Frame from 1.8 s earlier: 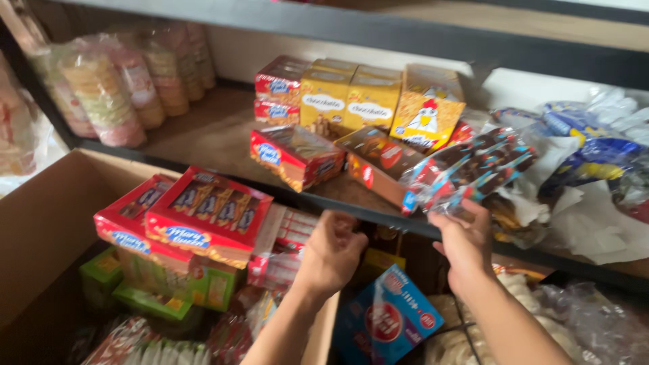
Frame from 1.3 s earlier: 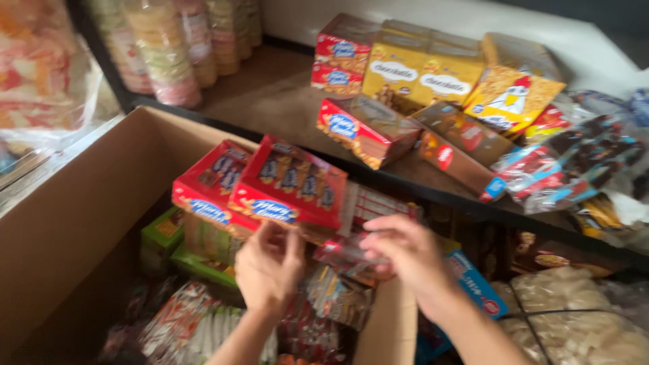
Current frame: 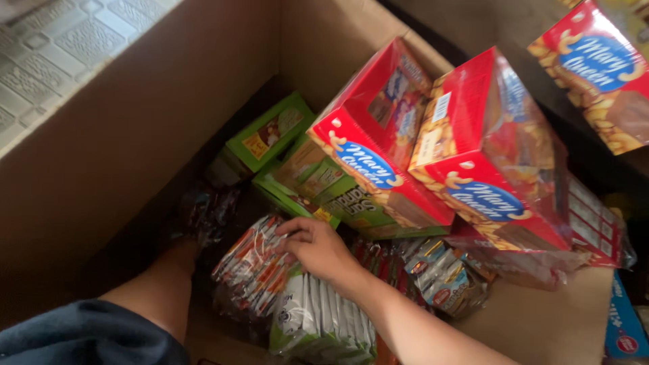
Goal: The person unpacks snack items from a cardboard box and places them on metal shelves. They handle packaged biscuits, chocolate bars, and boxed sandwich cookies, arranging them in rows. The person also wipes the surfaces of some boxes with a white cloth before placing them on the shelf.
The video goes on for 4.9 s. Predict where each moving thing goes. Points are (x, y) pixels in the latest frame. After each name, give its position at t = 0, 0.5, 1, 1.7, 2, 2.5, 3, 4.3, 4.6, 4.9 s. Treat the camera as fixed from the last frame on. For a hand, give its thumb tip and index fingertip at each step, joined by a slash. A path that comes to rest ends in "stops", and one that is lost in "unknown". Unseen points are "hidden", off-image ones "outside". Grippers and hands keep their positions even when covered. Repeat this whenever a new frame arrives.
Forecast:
Roma Malkist cracker multipack: (206, 215) (208, 225) (203, 226) (205, 297) (217, 312) outside hidden outside hidden hidden
orange and white sachet multipack: (253, 266) (251, 270) (251, 272) (267, 283) (289, 266) (276, 262) (263, 259) (263, 259) hidden hidden
left hand: (212, 255)/(204, 259) (223, 258)/(217, 259) (219, 263)/(213, 261) (214, 252)/(209, 252) (255, 255)/(249, 243) (460, 355)/(381, 360) outside outside outside outside
right hand: (287, 244)/(279, 235) (291, 254)/(283, 244) (298, 267)/(289, 257) (344, 312)/(330, 291) (369, 318)/(358, 285) outside/(443, 363) outside outside outside outside

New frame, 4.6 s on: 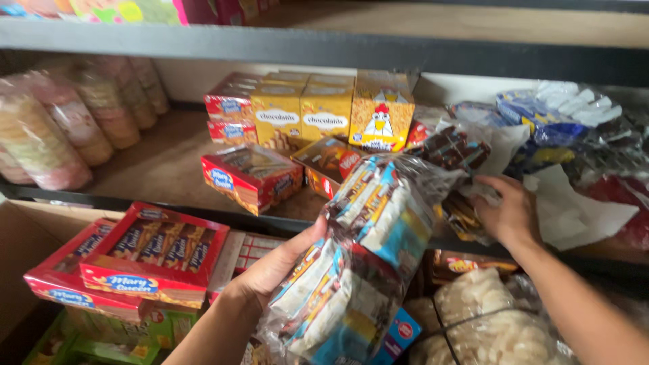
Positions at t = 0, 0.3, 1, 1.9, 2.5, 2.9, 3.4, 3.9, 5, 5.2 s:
Roma Malkist cracker multipack: (360, 259) (352, 228) (413, 208) (438, 221) (443, 207) (453, 217) (483, 247) (468, 328) outside outside
crumpled white wiping cloth: (479, 190) (469, 194) (528, 124) (481, 155) (449, 200) (464, 206) (550, 279) (546, 215) outside outside
left hand: (320, 219)/(344, 251) (305, 178)/(342, 191) (363, 162)/(415, 178) (408, 184)/(453, 203) (404, 171)/(450, 191) (419, 178)/(460, 197) (482, 225)/(492, 230) outside/(422, 187) outside outside
right hand: (474, 197)/(481, 177) (478, 207)/(468, 186) (554, 120)/(539, 94) (493, 210)/(495, 157) (499, 263)/(475, 227) (493, 278)/(477, 236) (575, 302)/(571, 256) (596, 313)/(571, 247) outside outside

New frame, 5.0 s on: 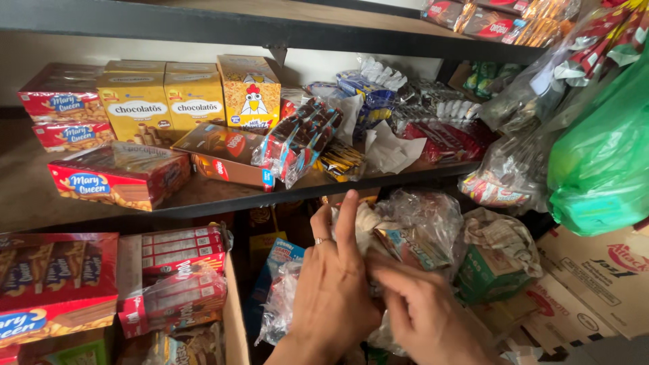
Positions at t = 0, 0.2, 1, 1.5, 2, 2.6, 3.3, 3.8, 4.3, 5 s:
Roma Malkist cracker multipack: (377, 269) (382, 255) (493, 149) (563, 80) (511, 20) outside outside outside (535, 4) outside
crumpled white wiping cloth: (365, 223) (387, 211) (454, 134) (554, 84) (572, 37) (427, 37) (424, 43) stops
left hand: (368, 285)/(338, 190) (375, 283)/(357, 182) (485, 168)/(483, 91) (549, 108)/(586, 33) (515, 44)/outside (414, 5)/outside (394, 4)/outside (439, 7)/outside outside (493, 46)/(488, 10)
right hand: (390, 282)/(368, 255) (422, 246)/(399, 218) (503, 159)/(484, 145) (581, 90)/(569, 77) (589, 41)/(590, 23) (447, 16)/(446, 4) outside outside (600, 9)/(565, 19) outside

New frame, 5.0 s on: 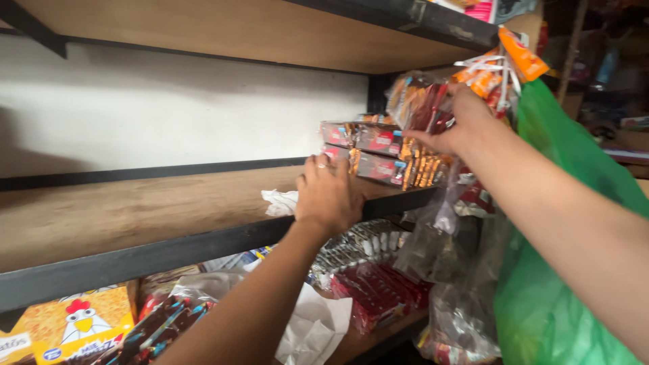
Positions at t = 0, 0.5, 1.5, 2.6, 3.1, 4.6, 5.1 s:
Roma Malkist cracker multipack: (424, 103) (432, 100) (432, 102) (430, 112) (424, 114) (416, 127) (426, 124)
left hand: (366, 195)/(343, 155) (365, 180)/(342, 164) (362, 172)/(339, 164) (364, 175)/(343, 171) (365, 176)/(343, 175) (361, 179)/(343, 169) (362, 180)/(345, 178)
right hand: (449, 87)/(433, 93) (449, 82)/(439, 84) (434, 98)/(439, 110) (433, 125)/(454, 126) (421, 121)/(461, 110) (383, 177)/(371, 167) (390, 121)/(394, 105)

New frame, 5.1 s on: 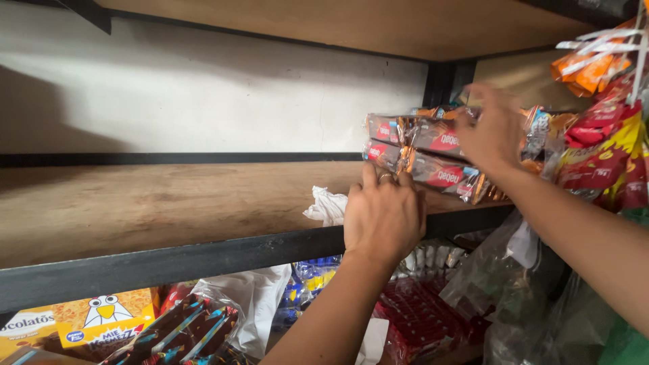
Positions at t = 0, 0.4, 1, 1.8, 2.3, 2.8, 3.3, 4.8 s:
Roma Malkist cracker multipack: (529, 124) (523, 114) (518, 112) (547, 117) (594, 124) (594, 124) (594, 124) hidden
left hand: (423, 195)/(398, 189) (420, 193)/(398, 188) (418, 199)/(400, 189) (440, 208)/(422, 202) (444, 262)/(441, 236) (329, 303)/(283, 231) outside/(210, 246) unknown
right hand: (462, 117)/(469, 96) (516, 115)/(559, 123) (533, 107)/(540, 122) (533, 113)/(516, 128) (475, 187)/(495, 153) (387, 269)/(388, 218) (326, 305)/(334, 221) unknown

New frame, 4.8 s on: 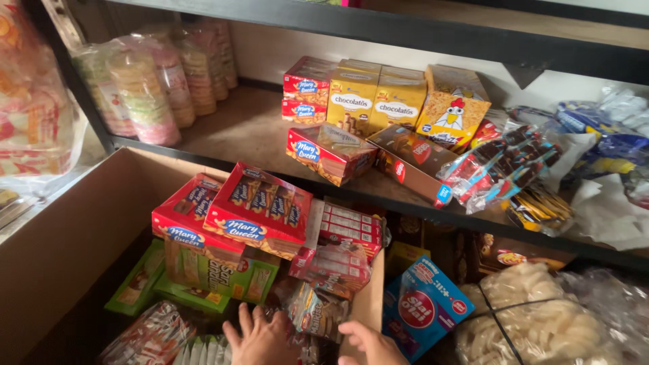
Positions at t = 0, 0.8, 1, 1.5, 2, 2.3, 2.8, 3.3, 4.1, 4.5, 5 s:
red Mary Queen box: (259, 210) (259, 210) (259, 210) (259, 210) (272, 209) (267, 211) (229, 173) (236, 104) (248, 125) (238, 124) (238, 124)
red Mary Queen box: (188, 218) (188, 218) (188, 218) (188, 218) (190, 212) (191, 215) (169, 203) (210, 149) (240, 162) (223, 155) (223, 155)
left hand: (298, 349)/(279, 314) (272, 327)/(240, 305) (234, 310)/(193, 297) (181, 286)/(139, 271) (150, 188)/(175, 208) (180, 197)/(181, 200) (141, 164)/(152, 168) (179, 97)/(194, 103) (204, 129)/(212, 131) (173, 160)/(162, 153) (156, 267)/(179, 263)
right hand: (337, 357)/(343, 324) (359, 311)/(361, 290) (330, 309)/(329, 290) (212, 295)/(212, 284) (294, 213)/(323, 221) (277, 216)/(291, 222) (229, 183)/(266, 186) (240, 108)/(272, 111) (261, 120)/(286, 120) (251, 186)/(257, 176) (228, 292)/(237, 236)

